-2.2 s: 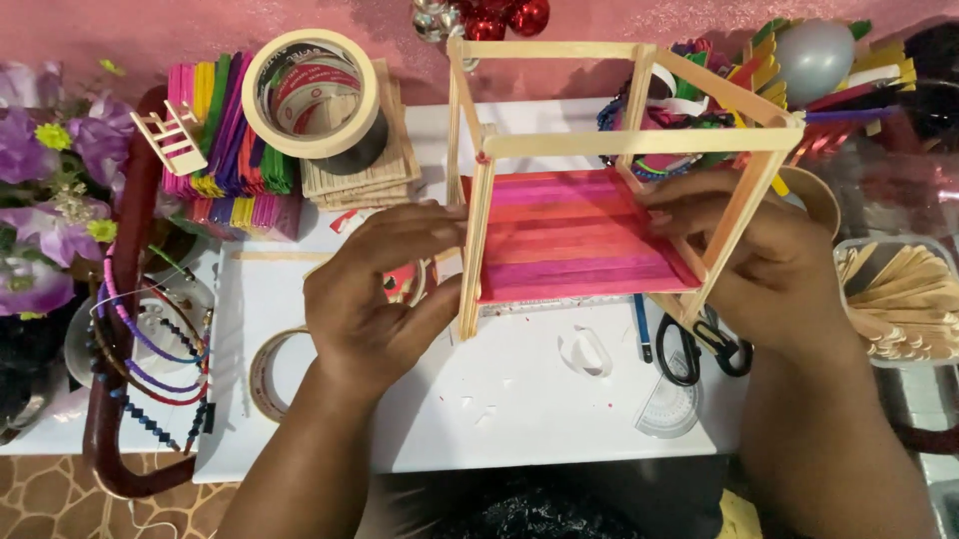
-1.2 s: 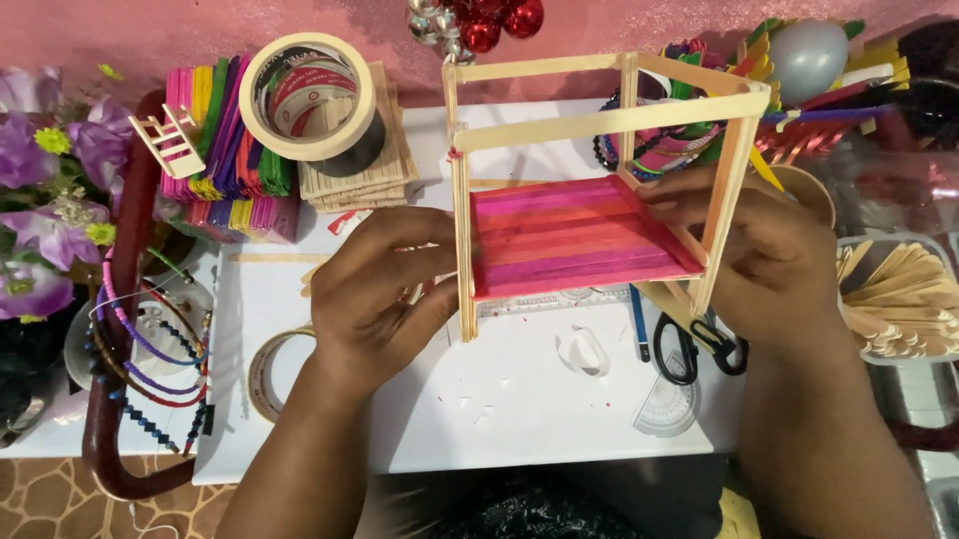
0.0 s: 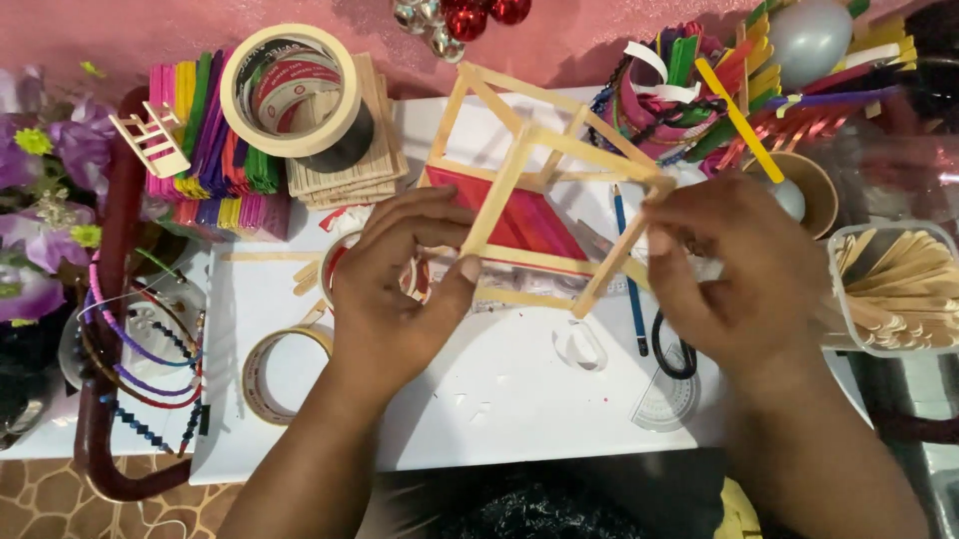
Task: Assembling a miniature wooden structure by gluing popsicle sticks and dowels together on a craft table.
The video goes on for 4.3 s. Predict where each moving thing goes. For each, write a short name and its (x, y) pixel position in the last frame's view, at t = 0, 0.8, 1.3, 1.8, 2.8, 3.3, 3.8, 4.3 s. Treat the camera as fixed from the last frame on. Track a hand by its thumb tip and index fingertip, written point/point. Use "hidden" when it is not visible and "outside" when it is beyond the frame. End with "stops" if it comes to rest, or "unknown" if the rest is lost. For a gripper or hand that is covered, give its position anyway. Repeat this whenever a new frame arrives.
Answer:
popsicle stick frame with pink and red floor: (527, 202) (533, 186) (549, 156) (498, 232) (497, 137) (506, 132) (537, 143) (517, 175)
long plain wooden stick: (577, 177) (577, 177) (577, 177) (577, 177) hidden hidden (542, 348) (798, 191)
left hand: (475, 258)/(471, 244) (439, 249)/(428, 243) (448, 252)/(440, 247) (387, 191)/(382, 181) (383, 213)/(370, 202) (421, 228)/(400, 211) (476, 255)/(450, 247) (458, 263)/(433, 255)
right hand: (657, 233)/(648, 217) (623, 272)/(615, 250) (630, 279)/(630, 258) (630, 316)/(615, 302) (640, 194)/(628, 156) (547, 154)/(545, 146) (592, 334)/(572, 329) (728, 210)/(712, 219)

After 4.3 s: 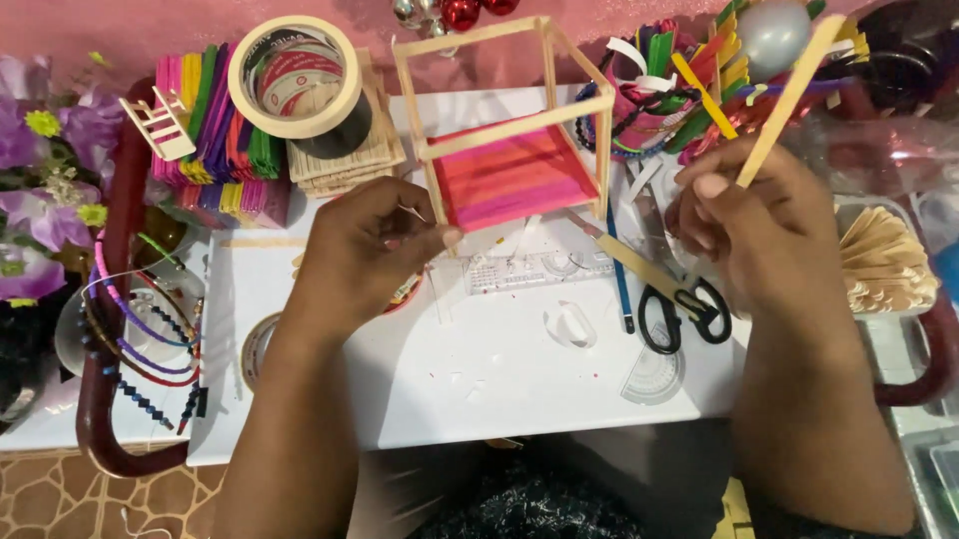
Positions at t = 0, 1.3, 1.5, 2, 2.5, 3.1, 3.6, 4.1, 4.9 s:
popsicle stick frame with pink and red floor: (509, 150) (429, 178) (441, 184) (522, 206) (530, 245) (513, 223) (515, 220) stops
long plain wooden stick: (761, 147) (522, 257) (566, 169) (699, 143) (654, 174) (610, 189) (613, 196) (610, 197) (608, 202)
left hand: (455, 234)/(431, 228) (328, 294)/(303, 263) (339, 300)/(311, 273) (452, 299)/(434, 289) (401, 293)/(407, 259) (422, 211)/(420, 164) (423, 194)/(426, 151) (411, 191)/(422, 153) (425, 193)/(430, 156)
right hand: (703, 179)/(689, 187) (475, 231)/(482, 218) (499, 182)/(493, 173) (661, 134)/(637, 140) (624, 179)/(598, 155) (584, 179)/(572, 146) (586, 184)/(566, 158) (588, 179)/(569, 157) (585, 185)/(566, 148)

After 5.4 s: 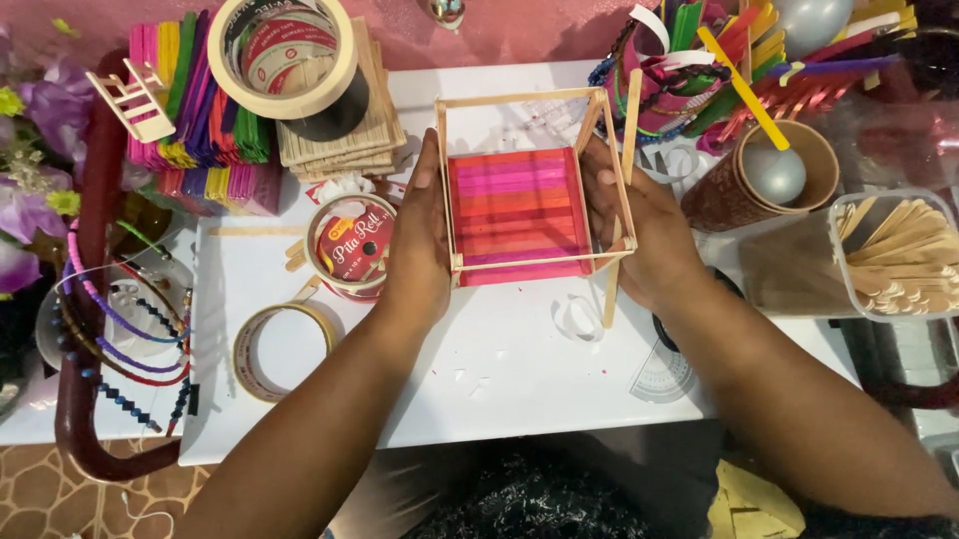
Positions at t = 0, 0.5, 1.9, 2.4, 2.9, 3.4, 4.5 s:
popsicle stick frame with pink and red floor: (523, 201) (521, 198) (519, 200) (519, 192) (513, 147) (505, 135) (496, 125)
long plain wooden stick: (623, 192) (624, 191) (745, 162) (702, 158) (717, 148) (637, 192) (574, 187)
left hand: (434, 174)/(435, 126) (430, 96)/(441, 91) (437, 299)/(427, 260) (442, 284)/(436, 252) (445, 249)/(409, 173) (432, 226)/(403, 166) (428, 229)/(417, 207)
right hand: (600, 181)/(583, 141) (603, 176)/(582, 139) (724, 161)/(673, 155) (699, 187)/(652, 179) (717, 185)/(694, 169) (633, 204)/(624, 183) (532, 201)/(520, 194)

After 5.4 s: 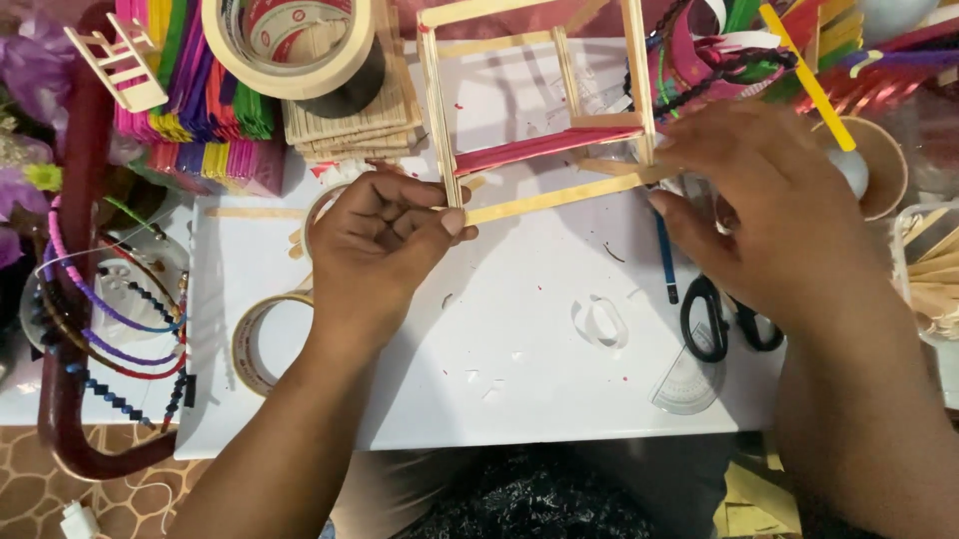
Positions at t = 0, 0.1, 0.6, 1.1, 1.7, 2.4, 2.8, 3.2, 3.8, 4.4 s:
popsicle stick frame with pink and red floor: (536, 111) (537, 110) (539, 108) (538, 109) (539, 106) (543, 103) (543, 100) (544, 100) (543, 100) (554, 87)
long plain wooden stick: (622, 184) (619, 183) (623, 180) (624, 183) (623, 182) (626, 182) (626, 180) (627, 180) (626, 181) (665, 131)
left hand: (457, 218)/(433, 210) (457, 216)/(430, 209) (451, 217)/(430, 207) (448, 212)/(427, 205) (442, 223)/(434, 206) (449, 216)/(441, 205) (439, 211)/(440, 196) (440, 215)/(438, 198) (444, 215)/(430, 198) (451, 229)/(440, 178)
right hand: (661, 202)/(663, 151) (652, 205)/(644, 172) (659, 186)/(654, 158) (662, 196)/(652, 165) (657, 197)/(653, 168) (656, 193)/(651, 166) (653, 201)/(654, 171) (655, 196)/(648, 172) (655, 198)/(650, 174) (697, 161)/(702, 117)

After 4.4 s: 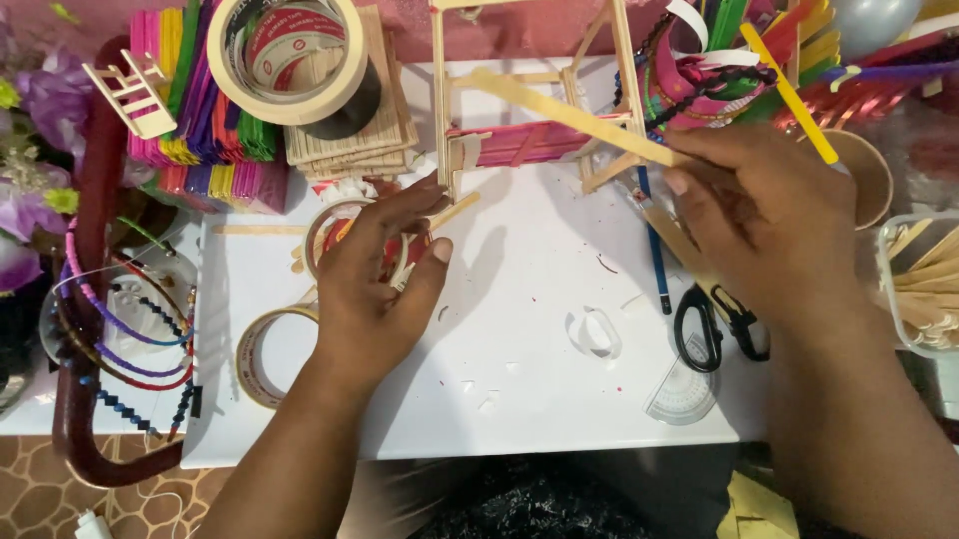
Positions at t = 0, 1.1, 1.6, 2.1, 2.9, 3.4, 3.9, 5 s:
long plain wooden stick: (644, 147) (830, 184) (863, 255) (697, 262) (662, 245) (711, 273) (734, 253) (762, 254)
white double-sided tape roll: (354, 246) (427, 311) (560, 306) (543, 294) (520, 274) (498, 286) stops
left hand: (438, 243)/(427, 195) (389, 356)/(391, 318) (550, 291)/(572, 254) (582, 296)/(594, 265) (562, 268)/(559, 263) (552, 287)/(540, 279) (544, 286)/(530, 285) (557, 274)/(532, 276)
right hand: (676, 175)/(679, 133) (834, 265)/(811, 231) (810, 289)/(770, 267) (618, 290)/(611, 276) (670, 265)/(624, 241) (616, 287)/(579, 263) (606, 290)/(579, 266) (600, 295)/(583, 268)

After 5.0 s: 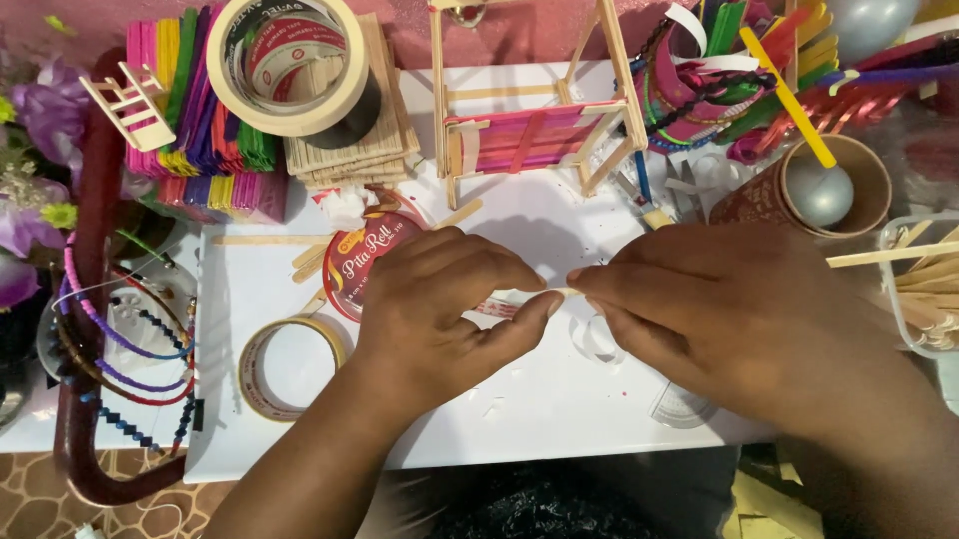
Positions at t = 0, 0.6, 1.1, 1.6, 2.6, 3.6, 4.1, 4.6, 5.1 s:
long plain wooden stick: (764, 269) (749, 268) (753, 262) (763, 263) (758, 265) (769, 279) (875, 281) (707, 379) (619, 293)
white double-sided tape roll: (502, 302) (512, 312) (517, 305) (516, 316) (517, 315) (415, 311) (313, 288) (351, 285) (362, 294)
left hand: (560, 290)/(536, 292) (577, 300)/(552, 280) (559, 296)/(564, 286) (554, 309)/(554, 304) (552, 315)/(562, 307) (462, 294)/(463, 289) (329, 260)/(309, 180) (375, 295)/(411, 252) (600, 344)/(601, 288)
right hand: (603, 309)/(586, 283) (594, 312)/(589, 300) (590, 315)/(582, 290) (581, 317)/(577, 306) (597, 324)/(584, 292) (590, 381)/(565, 365) (805, 447)/(815, 414) (885, 385)/(827, 358) (646, 279)/(660, 276)

